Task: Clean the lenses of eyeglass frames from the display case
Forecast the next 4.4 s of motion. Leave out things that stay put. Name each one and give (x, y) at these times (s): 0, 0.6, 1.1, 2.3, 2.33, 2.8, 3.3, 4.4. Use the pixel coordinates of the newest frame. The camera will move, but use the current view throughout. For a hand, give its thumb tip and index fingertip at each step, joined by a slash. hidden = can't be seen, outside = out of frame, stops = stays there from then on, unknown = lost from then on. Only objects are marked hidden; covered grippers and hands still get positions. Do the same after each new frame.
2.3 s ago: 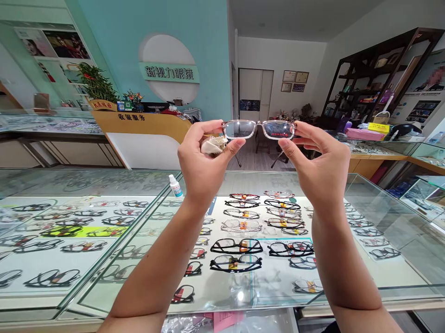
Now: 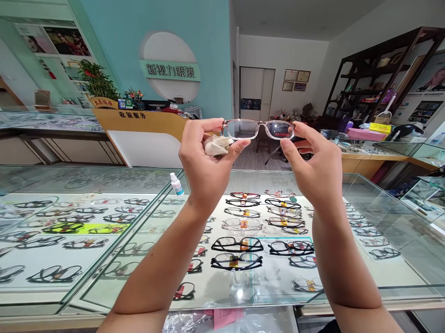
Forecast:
left hand: (253, 139)/(226, 126) (253, 139)/(226, 126) (250, 137)/(226, 125) (248, 146)/(221, 115) (249, 146)/(221, 115) (248, 147)/(215, 112) (248, 147)/(213, 110) (252, 148)/(226, 116)
right hand: (282, 140)/(285, 124) (281, 140)/(283, 125) (282, 141)/(284, 124) (281, 142)/(292, 119) (281, 141)/(292, 120) (276, 146)/(286, 119) (278, 143)/(287, 118) (306, 129)/(298, 124)

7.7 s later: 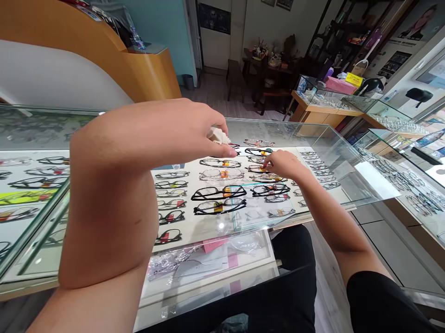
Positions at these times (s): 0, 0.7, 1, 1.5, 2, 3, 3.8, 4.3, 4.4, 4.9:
dark reddish-brown eyeglasses: (259, 161) (243, 113) (244, 118) (228, 132) (227, 135) (241, 125) (241, 126) (245, 124) (247, 123) (263, 117)
cream cleaning cloth: (219, 136) (195, 30) (231, 82) (243, 117) (222, 126) (207, 120) (228, 144) (228, 145) (225, 146) (221, 137)
left hand: (230, 154)/(218, 144) (234, 99)/(220, 114) (246, 123)/(232, 124) (233, 136)/(220, 134) (233, 140)/(218, 141) (202, 131)/(197, 119) (211, 153)/(231, 146) (217, 148)/(229, 149) (219, 147)/(228, 150) (222, 145)/(224, 135)
right hand: (269, 168)/(265, 167) (244, 122)/(242, 117) (247, 130)/(236, 126) (239, 139)/(223, 139) (228, 138)/(229, 143) (242, 131)/(244, 135) (245, 128)/(246, 134) (247, 127)/(246, 128) (249, 127)/(247, 127) (264, 119)/(260, 120)

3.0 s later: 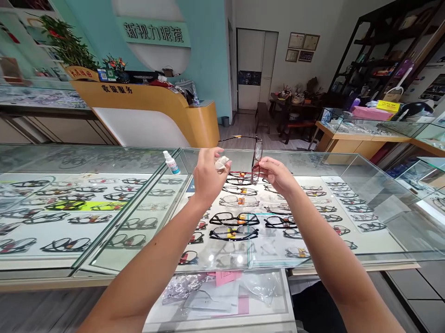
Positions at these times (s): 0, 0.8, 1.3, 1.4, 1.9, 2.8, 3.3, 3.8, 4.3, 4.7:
dark reddish-brown eyeglasses: (257, 159) (257, 159) (260, 158) (262, 157) (273, 154) (267, 157) (267, 157) (268, 157) (259, 162) (247, 170)
cream cleaning cloth: (222, 164) (240, 177) (239, 178) (237, 178) (234, 173) (202, 180) (197, 181) stops
small white spray bottle: (171, 163) (171, 163) (171, 163) (171, 163) (171, 163) (171, 163) (170, 161) (173, 153) (210, 164) (223, 170)
left hand: (227, 162)/(224, 154) (232, 180)/(250, 175) (238, 176)/(248, 177) (240, 176)/(247, 178) (242, 174)/(244, 165) (208, 169)/(204, 172) (179, 162)/(160, 153) (184, 156)/(179, 152) (195, 135)/(214, 168) (229, 153)/(230, 174)
right hand: (257, 164)/(260, 166) (259, 162)/(262, 166) (261, 161)/(261, 161) (262, 161)/(262, 160) (274, 155)/(274, 154) (268, 159)/(268, 158) (269, 159)/(267, 158) (270, 158)/(268, 158) (258, 163)/(262, 167) (244, 173)/(250, 176)

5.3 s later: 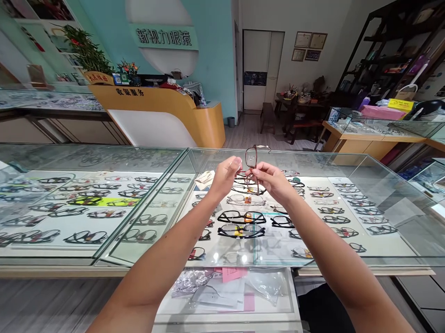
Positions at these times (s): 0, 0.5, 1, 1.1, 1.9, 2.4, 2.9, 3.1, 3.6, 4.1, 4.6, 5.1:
dark reddish-brown eyeglasses: (254, 168) (260, 162) (261, 162) (261, 162) (260, 162) (259, 163) (262, 161) (261, 161) (258, 164) (252, 168) stops
cream cleaning cloth: (205, 178) (205, 178) (205, 178) (205, 178) (205, 178) (211, 179) (207, 155) (224, 164) (241, 168) (237, 161) (248, 161) (249, 160)
small white spray bottle: (235, 166) (235, 166) (184, 158) (185, 161) (187, 161) stops
left hand: (240, 157)/(238, 173) (238, 156)/(234, 170) (192, 162)/(186, 158) (193, 164)/(185, 159) (200, 156)/(199, 144) (206, 186)/(209, 176) (202, 153)/(202, 153) (218, 151)/(218, 151) (245, 161)/(241, 159) (244, 160)/(236, 156) (239, 153)/(240, 159) (251, 162)/(239, 155)
right hand: (252, 170)/(256, 174) (260, 162)/(263, 167) (260, 163)/(263, 167) (260, 162)/(263, 168) (260, 163)/(263, 168) (259, 164)/(262, 168) (261, 162)/(265, 167) (261, 162)/(264, 167) (258, 164)/(260, 169) (252, 168)/(254, 173) (247, 173)/(251, 176) (249, 172)/(252, 177)

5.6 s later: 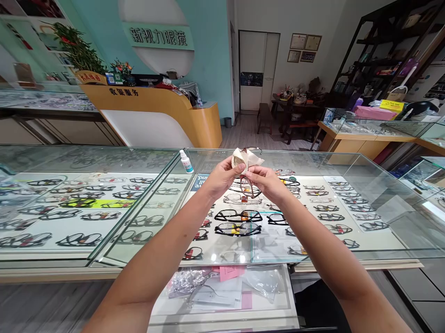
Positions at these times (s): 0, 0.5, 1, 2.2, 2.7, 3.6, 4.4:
left hand: (247, 164)/(246, 163) (248, 168)/(246, 166) (249, 170)/(248, 168) (247, 162)/(243, 171) (248, 171)/(245, 170) (246, 160)/(243, 166) (244, 159)/(247, 164)

